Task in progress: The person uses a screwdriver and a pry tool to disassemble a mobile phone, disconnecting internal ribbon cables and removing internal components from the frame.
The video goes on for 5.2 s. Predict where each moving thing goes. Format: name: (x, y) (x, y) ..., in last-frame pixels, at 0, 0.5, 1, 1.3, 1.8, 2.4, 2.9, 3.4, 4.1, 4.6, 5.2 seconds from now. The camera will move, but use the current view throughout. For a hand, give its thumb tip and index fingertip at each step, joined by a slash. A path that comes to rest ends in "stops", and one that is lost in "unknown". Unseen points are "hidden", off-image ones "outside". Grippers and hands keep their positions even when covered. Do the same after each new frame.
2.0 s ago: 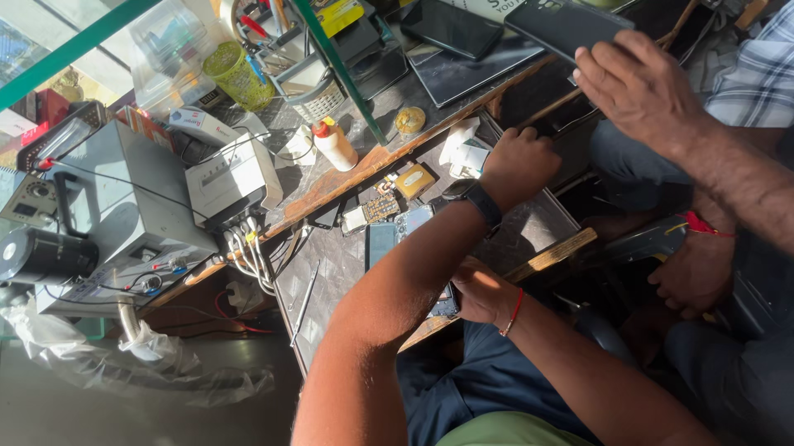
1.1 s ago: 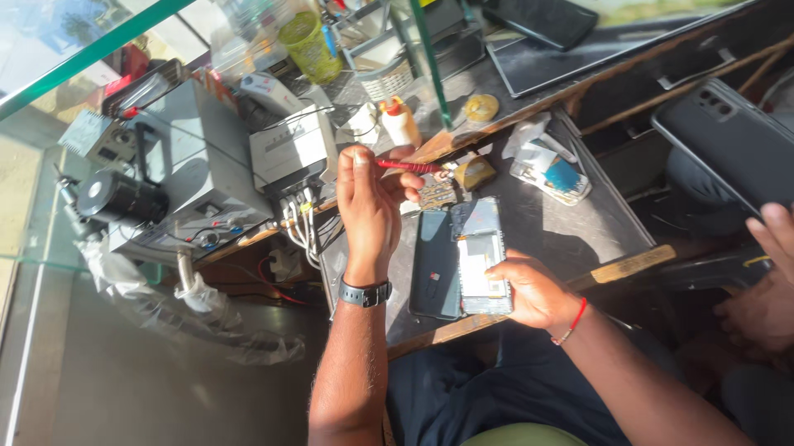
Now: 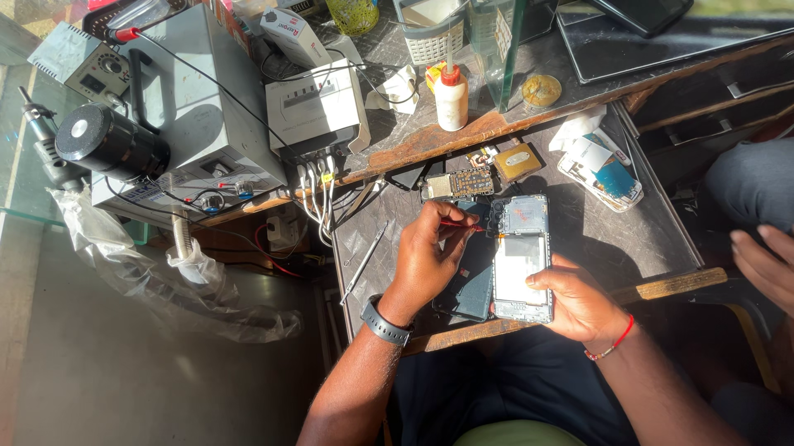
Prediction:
left hand: (472, 232)/(459, 219) (479, 233)/(457, 228) (483, 237)/(458, 236) (474, 234)/(463, 232) (470, 234)/(459, 230) (474, 234)/(452, 227) (479, 238)/(457, 219) (467, 227)/(443, 215) (483, 232)/(468, 229) (485, 229)/(464, 224) (484, 232)/(463, 232)

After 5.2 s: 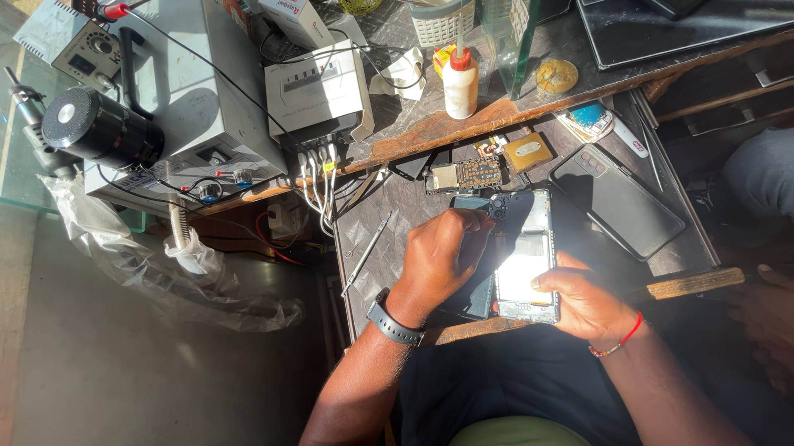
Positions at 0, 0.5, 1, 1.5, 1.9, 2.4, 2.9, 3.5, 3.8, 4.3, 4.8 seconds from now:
left hand: (490, 228)/(468, 228) (493, 231)/(473, 231) (493, 233)/(473, 233) (494, 232)/(474, 235) (484, 245)/(482, 228) (482, 239)/(487, 226) (498, 227)/(476, 221) (497, 234)/(475, 220) (483, 226)/(467, 214) (484, 230)/(472, 214) (493, 229)/(460, 217)

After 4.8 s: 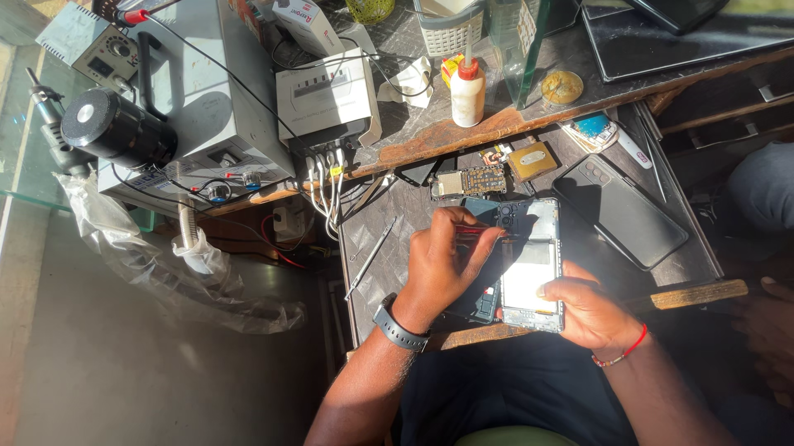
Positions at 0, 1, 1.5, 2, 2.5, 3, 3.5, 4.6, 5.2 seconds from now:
red precision screwdriver: (479, 230) (504, 237) (504, 239) (509, 235) (505, 233) (500, 234) (499, 232) (459, 229) (453, 243)
left hand: (499, 235)/(467, 222) (501, 247)/(487, 237) (504, 253)/(491, 246) (516, 242)/(497, 231) (512, 240)/(492, 231) (511, 241)/(488, 226) (510, 245)/(488, 223) (465, 228)/(442, 213) (458, 241)/(439, 224)

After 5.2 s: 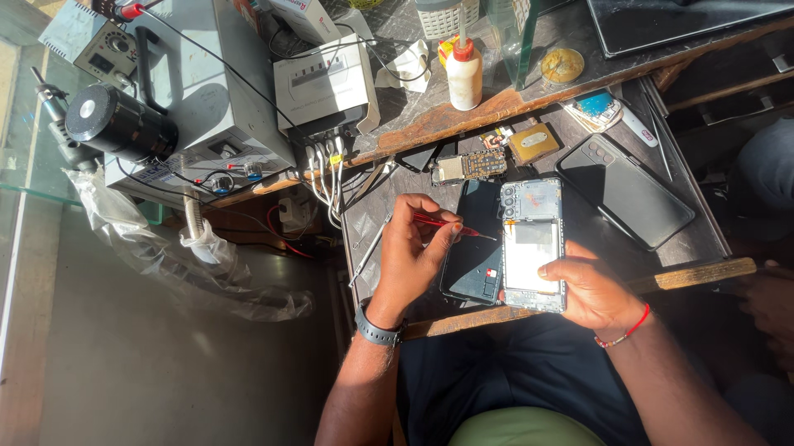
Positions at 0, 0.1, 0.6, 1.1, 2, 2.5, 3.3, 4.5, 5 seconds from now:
red precision screwdriver: (452, 227) (458, 225) (453, 220) (465, 215) (527, 203) (533, 205) (543, 214) (537, 210) (530, 204)
left hand: (456, 225)/(437, 208) (464, 224)/(446, 210) (457, 220)/(440, 206) (474, 219)/(459, 192) (534, 210)/(516, 192) (541, 211)/(527, 197) (552, 222)/(530, 210) (549, 224)/(529, 203) (537, 213)/(526, 196)

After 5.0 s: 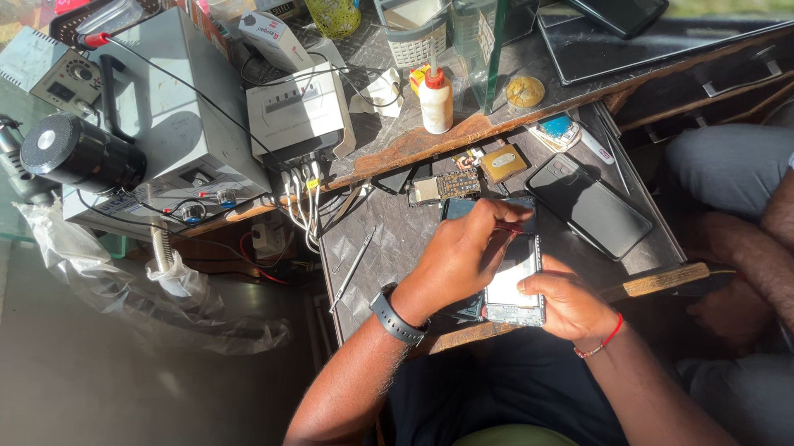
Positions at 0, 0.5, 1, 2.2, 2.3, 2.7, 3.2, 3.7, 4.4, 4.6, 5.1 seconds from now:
red precision screwdriver: (509, 227) (497, 222) (442, 203) (465, 212) stops
left hand: (516, 235)/(504, 219) (513, 233)/(494, 197) (462, 201)/(436, 177) (480, 217)/(461, 204) (479, 218)/(463, 204) (479, 220)/(465, 207) (479, 219)/(465, 208) (483, 219)/(463, 208) stops

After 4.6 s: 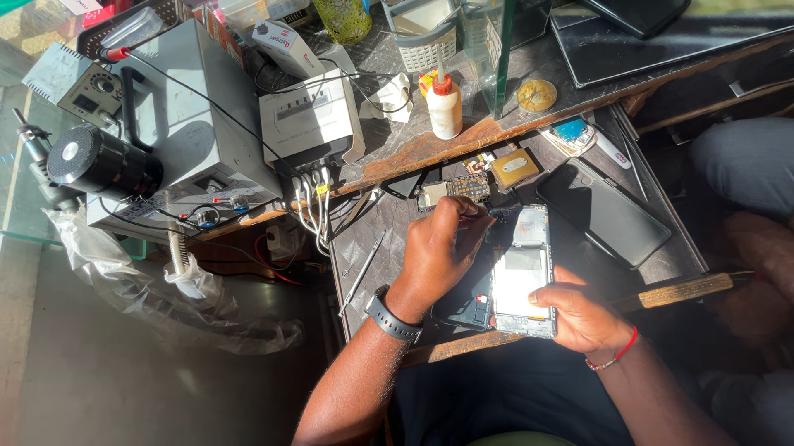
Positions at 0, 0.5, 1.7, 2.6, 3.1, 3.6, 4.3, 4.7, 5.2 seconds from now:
red precision screwdriver: (473, 217) (477, 218) (487, 220) (466, 213) (467, 213) (460, 210) (460, 210) (460, 208) (452, 206)
left hand: (490, 221)/(468, 212) (492, 226)/(472, 214) (495, 224)/(475, 215) (487, 219)/(460, 204) (487, 220)/(462, 205) (484, 214)/(454, 195) (484, 216)/(454, 199) (484, 214)/(456, 199) (475, 208)/(447, 197)

